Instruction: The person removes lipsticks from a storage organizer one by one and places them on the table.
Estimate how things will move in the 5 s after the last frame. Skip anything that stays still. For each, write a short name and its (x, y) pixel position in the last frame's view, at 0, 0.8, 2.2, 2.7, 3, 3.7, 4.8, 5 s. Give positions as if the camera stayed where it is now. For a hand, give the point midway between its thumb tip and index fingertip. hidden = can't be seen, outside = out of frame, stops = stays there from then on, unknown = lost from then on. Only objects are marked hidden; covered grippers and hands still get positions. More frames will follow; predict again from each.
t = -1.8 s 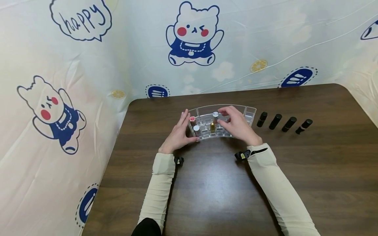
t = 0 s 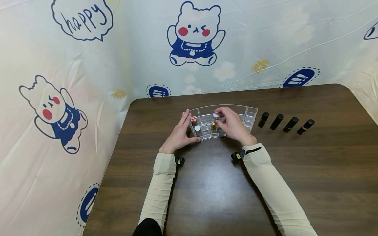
pink lipstick with white cap: (216, 119) (216, 119) (218, 117) (219, 117) (221, 116) (226, 117) (237, 120) (240, 120)
right hand: (210, 117) (210, 117) (212, 114) (213, 113) (214, 113) (220, 115) (232, 117) (235, 117)

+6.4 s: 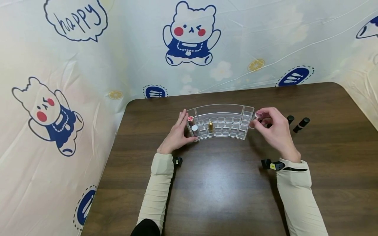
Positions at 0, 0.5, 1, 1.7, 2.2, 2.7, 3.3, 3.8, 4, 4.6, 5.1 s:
pink lipstick with white cap: (255, 121) (258, 123) (258, 124) (258, 126) (257, 127) (256, 129) stops
right hand: (251, 117) (255, 118) (255, 120) (254, 123) (253, 125) (253, 126) stops

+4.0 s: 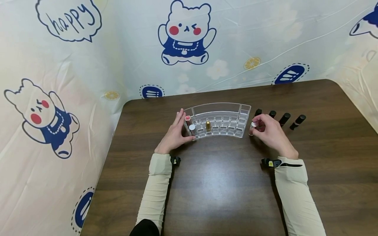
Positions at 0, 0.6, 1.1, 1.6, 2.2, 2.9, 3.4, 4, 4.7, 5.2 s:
right hand: (248, 127) (248, 127) (248, 127) (248, 127) (251, 123) (237, 123) (217, 124) (205, 125) (202, 125) (201, 125)

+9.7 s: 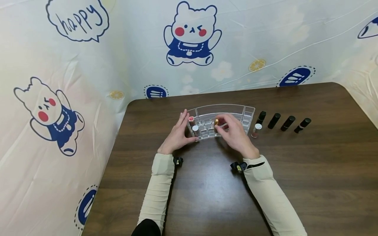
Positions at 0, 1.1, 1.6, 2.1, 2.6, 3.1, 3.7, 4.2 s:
gold lipstick: (216, 126) (226, 125) (234, 123) (244, 123) (252, 121) (260, 121) (270, 120) (273, 120)
right hand: (210, 123) (220, 122) (229, 120) (240, 119) (249, 118) (258, 117) (267, 117) (271, 117)

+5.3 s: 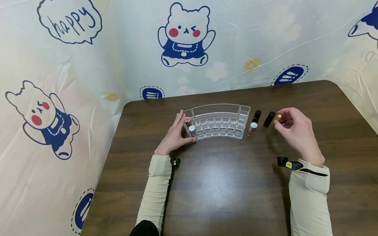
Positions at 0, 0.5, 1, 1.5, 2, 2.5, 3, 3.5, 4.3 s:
gold lipstick: (276, 121) (275, 124) (273, 127) (271, 128) (270, 130) (269, 131) stops
right hand: (272, 119) (271, 123) (269, 126) (269, 127) (268, 128) (267, 129) (265, 129) stops

